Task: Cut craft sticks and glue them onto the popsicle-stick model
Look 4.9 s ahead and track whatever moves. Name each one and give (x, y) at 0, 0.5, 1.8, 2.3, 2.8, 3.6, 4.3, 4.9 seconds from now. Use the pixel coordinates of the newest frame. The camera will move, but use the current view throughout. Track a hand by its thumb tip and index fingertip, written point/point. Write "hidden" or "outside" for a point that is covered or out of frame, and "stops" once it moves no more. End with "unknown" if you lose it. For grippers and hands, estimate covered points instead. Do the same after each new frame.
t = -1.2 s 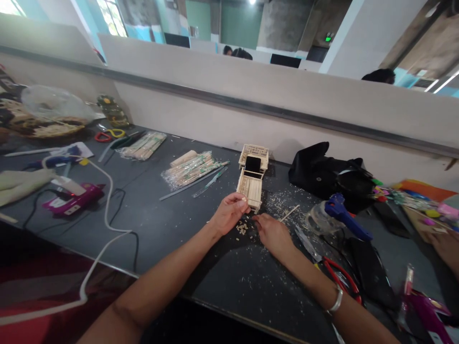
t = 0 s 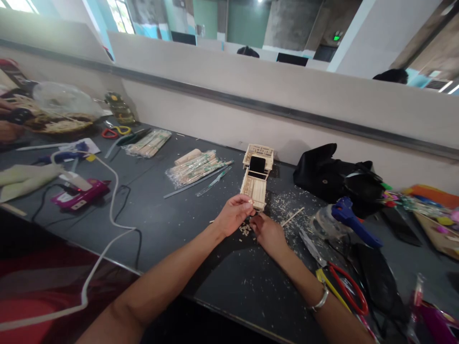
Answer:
small wooden stick assembly: (250, 202) (257, 212) (259, 221) (259, 221) (259, 221) (259, 220) (255, 209) (259, 215)
left hand: (253, 206)/(249, 206) (259, 216)/(255, 215) (263, 225)/(259, 221) (263, 225)/(259, 222) (263, 225)/(259, 222) (263, 225)/(259, 222) (256, 213)/(253, 212) (262, 219)/(257, 216)
right hand: (254, 224)/(248, 226) (264, 218)/(266, 224) (261, 221)/(265, 228) (261, 222)/(264, 228) (261, 221)/(264, 228) (260, 221)/(264, 228) (275, 211)/(273, 224) (266, 218)/(263, 220)

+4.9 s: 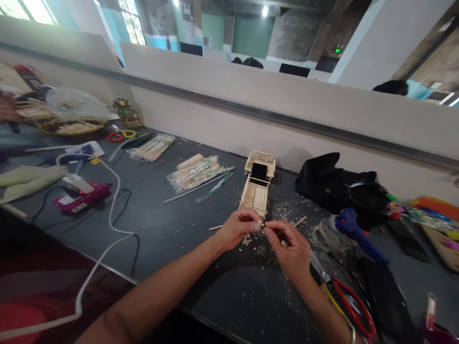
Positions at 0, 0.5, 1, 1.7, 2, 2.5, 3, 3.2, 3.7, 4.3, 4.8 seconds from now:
blue hot glue gun: (356, 231) (356, 231) (356, 231) (356, 231) (356, 231) (356, 231) (356, 231) (356, 231) (356, 231) (355, 233) (329, 248)
small wooden stick assembly: (260, 224) (261, 225) (261, 225) (263, 225) (263, 225) (263, 228) (260, 221) (259, 221) (255, 217) stops
left hand: (263, 228)/(259, 224) (264, 230)/(259, 227) (265, 230)/(259, 227) (266, 232)/(263, 226) (267, 229)/(265, 224) (268, 234)/(264, 231) (262, 226)/(260, 224) (261, 224)/(259, 222) (257, 218)/(254, 218) stops
right hand: (267, 227)/(264, 230) (266, 227)/(263, 231) (267, 227)/(263, 231) (269, 226)/(266, 231) (270, 226)/(268, 231) (267, 228)/(266, 234) (263, 231)/(262, 222) (260, 230)/(259, 231) (324, 254)/(319, 283) (341, 232)/(360, 219) (317, 247)/(304, 246)

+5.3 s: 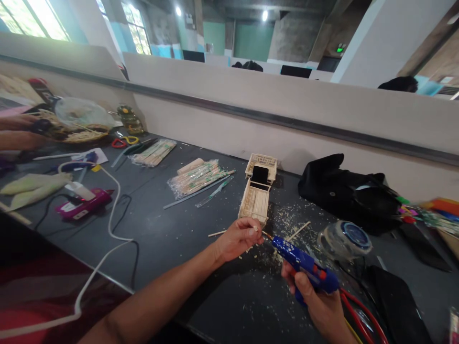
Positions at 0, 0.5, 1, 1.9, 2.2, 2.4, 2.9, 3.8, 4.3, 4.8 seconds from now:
blue hot glue gun: (306, 266) (303, 268) (301, 266) (300, 266) (300, 265) (316, 266) (353, 230) (359, 240) stops
small wooden stick assembly: (258, 229) (257, 231) (256, 231) (257, 231) (257, 232) (258, 228) (251, 218) (249, 214) (250, 217) (252, 220)
left hand: (258, 233)/(256, 232) (258, 236)/(257, 234) (259, 237)/(258, 234) (259, 236)/(257, 234) (259, 235)/(258, 234) (259, 233)/(256, 232) (253, 222)/(252, 223) (252, 219)/(249, 220) (252, 222)/(250, 222) (253, 226)/(252, 223)
right hand: (294, 270)/(286, 270) (288, 274)/(286, 271) (288, 273)/(285, 271) (288, 272)/(284, 274) (287, 272)/(284, 273) (300, 269)/(298, 267) (342, 233)/(357, 234) (266, 239)/(260, 241) (256, 233)/(250, 235) (259, 231)/(260, 234)

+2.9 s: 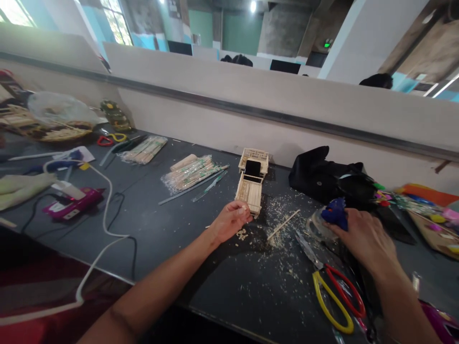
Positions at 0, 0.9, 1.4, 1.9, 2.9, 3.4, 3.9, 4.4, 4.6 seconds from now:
small wooden stick assembly: (245, 207) (243, 204) (244, 207) (245, 209) (249, 216) stops
right hand: (326, 217)/(339, 217) (259, 227)/(254, 230) (250, 223)/(245, 225) (253, 219)/(254, 222) (252, 215)/(254, 221) stops

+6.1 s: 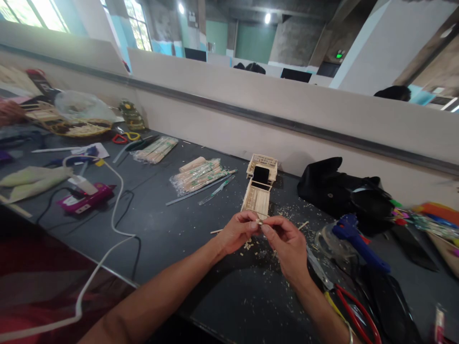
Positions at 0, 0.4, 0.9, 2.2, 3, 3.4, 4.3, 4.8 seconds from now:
blue hot glue gun: (356, 237) (356, 237) (356, 237) (351, 234) (307, 246) (305, 246) (303, 245) (312, 246)
right hand: (263, 225)/(263, 225) (265, 222)/(263, 226) (263, 224)/(265, 228) (339, 234)/(349, 228) (310, 251)/(289, 254) (308, 253)/(287, 254) (306, 251)/(286, 254) (314, 255)/(290, 255)

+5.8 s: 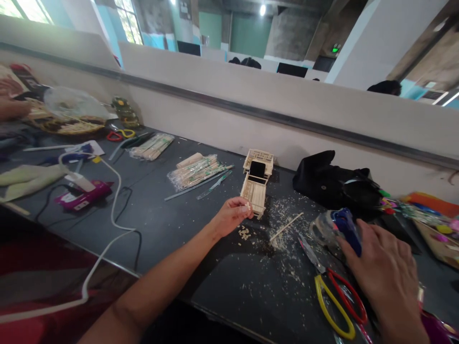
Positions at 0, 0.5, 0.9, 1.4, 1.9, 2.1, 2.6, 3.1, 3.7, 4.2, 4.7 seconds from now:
blue hot glue gun: (348, 230) (340, 236) stops
small wooden stick assembly: (249, 204) (250, 207) (252, 211) (260, 221) (261, 225) (262, 225) (262, 226) (261, 226) (261, 225) (261, 225) (257, 217)
tiny cut stick piece: hidden hidden (256, 236) (267, 226) (264, 226) (265, 226) (264, 226) (264, 226) (264, 226) (263, 226) hidden
left hand: (250, 210)/(248, 209) (253, 212)/(251, 211) (254, 215)/(253, 213) (261, 227)/(258, 224) (264, 230)/(260, 226) (264, 230)/(261, 227) (265, 231)/(261, 228) (265, 231)/(261, 228) (265, 231)/(261, 228) (265, 231)/(260, 227) (259, 221)/(257, 219)
right hand: (339, 231)/(347, 219) (255, 244)/(253, 246) (258, 236)/(255, 240) (269, 224)/(266, 228) (266, 225)/(266, 231) (267, 225)/(267, 232) (266, 225)/(266, 232) (265, 224)/(266, 233) (264, 226)/(266, 234) (264, 225)/(267, 234) (268, 224)/(268, 226)

